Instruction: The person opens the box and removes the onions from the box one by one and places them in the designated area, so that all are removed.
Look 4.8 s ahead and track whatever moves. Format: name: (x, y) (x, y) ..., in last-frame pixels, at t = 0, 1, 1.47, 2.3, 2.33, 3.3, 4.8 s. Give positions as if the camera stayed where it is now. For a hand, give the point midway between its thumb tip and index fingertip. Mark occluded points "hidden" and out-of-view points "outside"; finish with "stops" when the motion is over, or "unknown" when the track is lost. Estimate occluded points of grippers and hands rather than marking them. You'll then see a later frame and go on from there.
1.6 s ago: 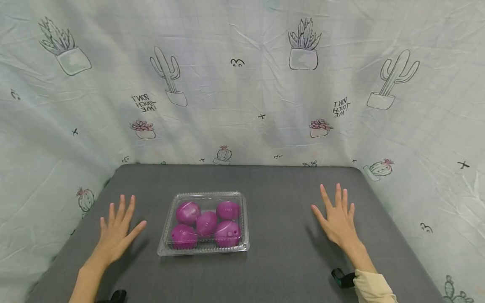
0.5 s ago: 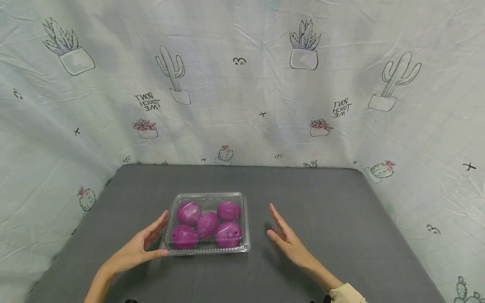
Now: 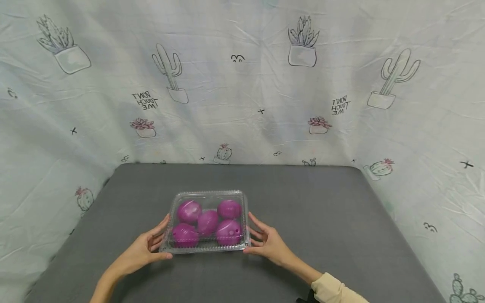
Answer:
left hand: (166, 237) (166, 237) (165, 239) (164, 246) stops

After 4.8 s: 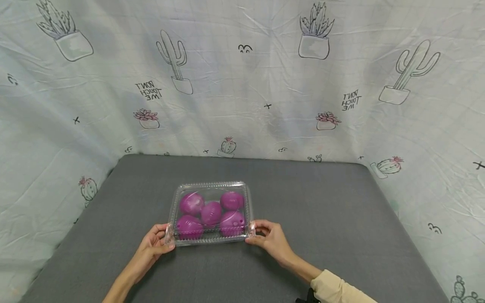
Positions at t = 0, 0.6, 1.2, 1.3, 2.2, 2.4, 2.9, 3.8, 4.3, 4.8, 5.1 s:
right hand: (244, 236) (244, 239) (244, 237) (244, 237) (244, 242) (244, 245) (244, 242) (244, 240) (247, 229) (243, 196) (239, 164)

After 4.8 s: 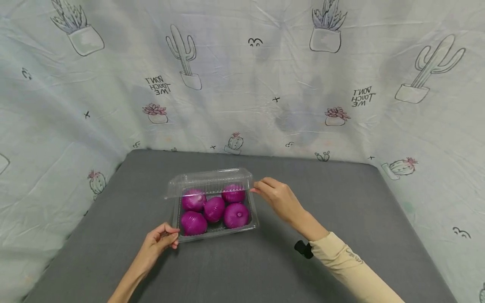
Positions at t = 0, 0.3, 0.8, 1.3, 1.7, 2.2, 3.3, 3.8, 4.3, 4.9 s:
clear plastic clamshell box: (214, 209) (214, 209) (212, 209) (212, 210) (212, 219) (213, 218) (203, 217) stops
left hand: (175, 236) (174, 235) (171, 230) (169, 232) (166, 241) (170, 243) (162, 245) (161, 245) (159, 245) (155, 242)
right hand: (250, 192) (246, 160) (244, 143) (242, 136) (243, 142) (239, 156) (227, 161) (234, 159) (236, 176) (233, 222)

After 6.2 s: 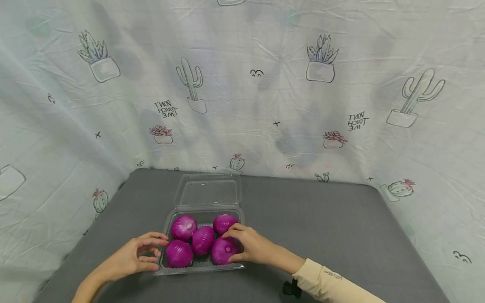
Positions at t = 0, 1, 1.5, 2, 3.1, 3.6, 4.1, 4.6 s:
purple onion: (225, 224) (225, 224) (225, 224) (225, 223) (221, 222) (231, 219) (238, 213) (247, 224)
right hand: (221, 253) (237, 231) (237, 227) (225, 227) (218, 227) (227, 223) (234, 216) (240, 227)

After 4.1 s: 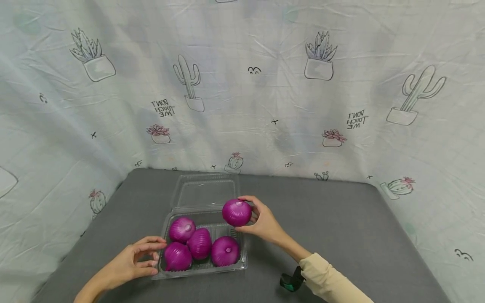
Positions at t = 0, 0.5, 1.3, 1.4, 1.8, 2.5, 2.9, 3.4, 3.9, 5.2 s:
purple onion: (236, 213) (246, 224) (252, 231) (254, 233) (250, 235) (253, 229) (258, 222) (270, 222) (274, 212) (265, 187)
right hand: (233, 216) (239, 227) (246, 233) (245, 232) (244, 237) (245, 231) (249, 225) (260, 227) (265, 217) (257, 190)

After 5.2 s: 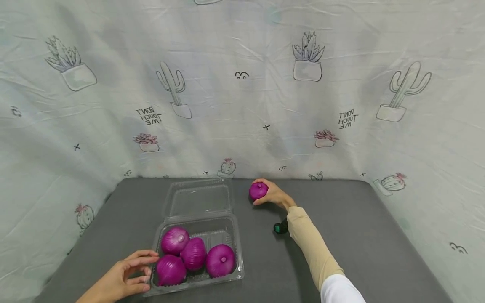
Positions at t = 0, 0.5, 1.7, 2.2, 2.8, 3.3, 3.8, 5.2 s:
right hand: (251, 194) (250, 194) (253, 195) (256, 196) (274, 191) (284, 198) (281, 212) (246, 245)

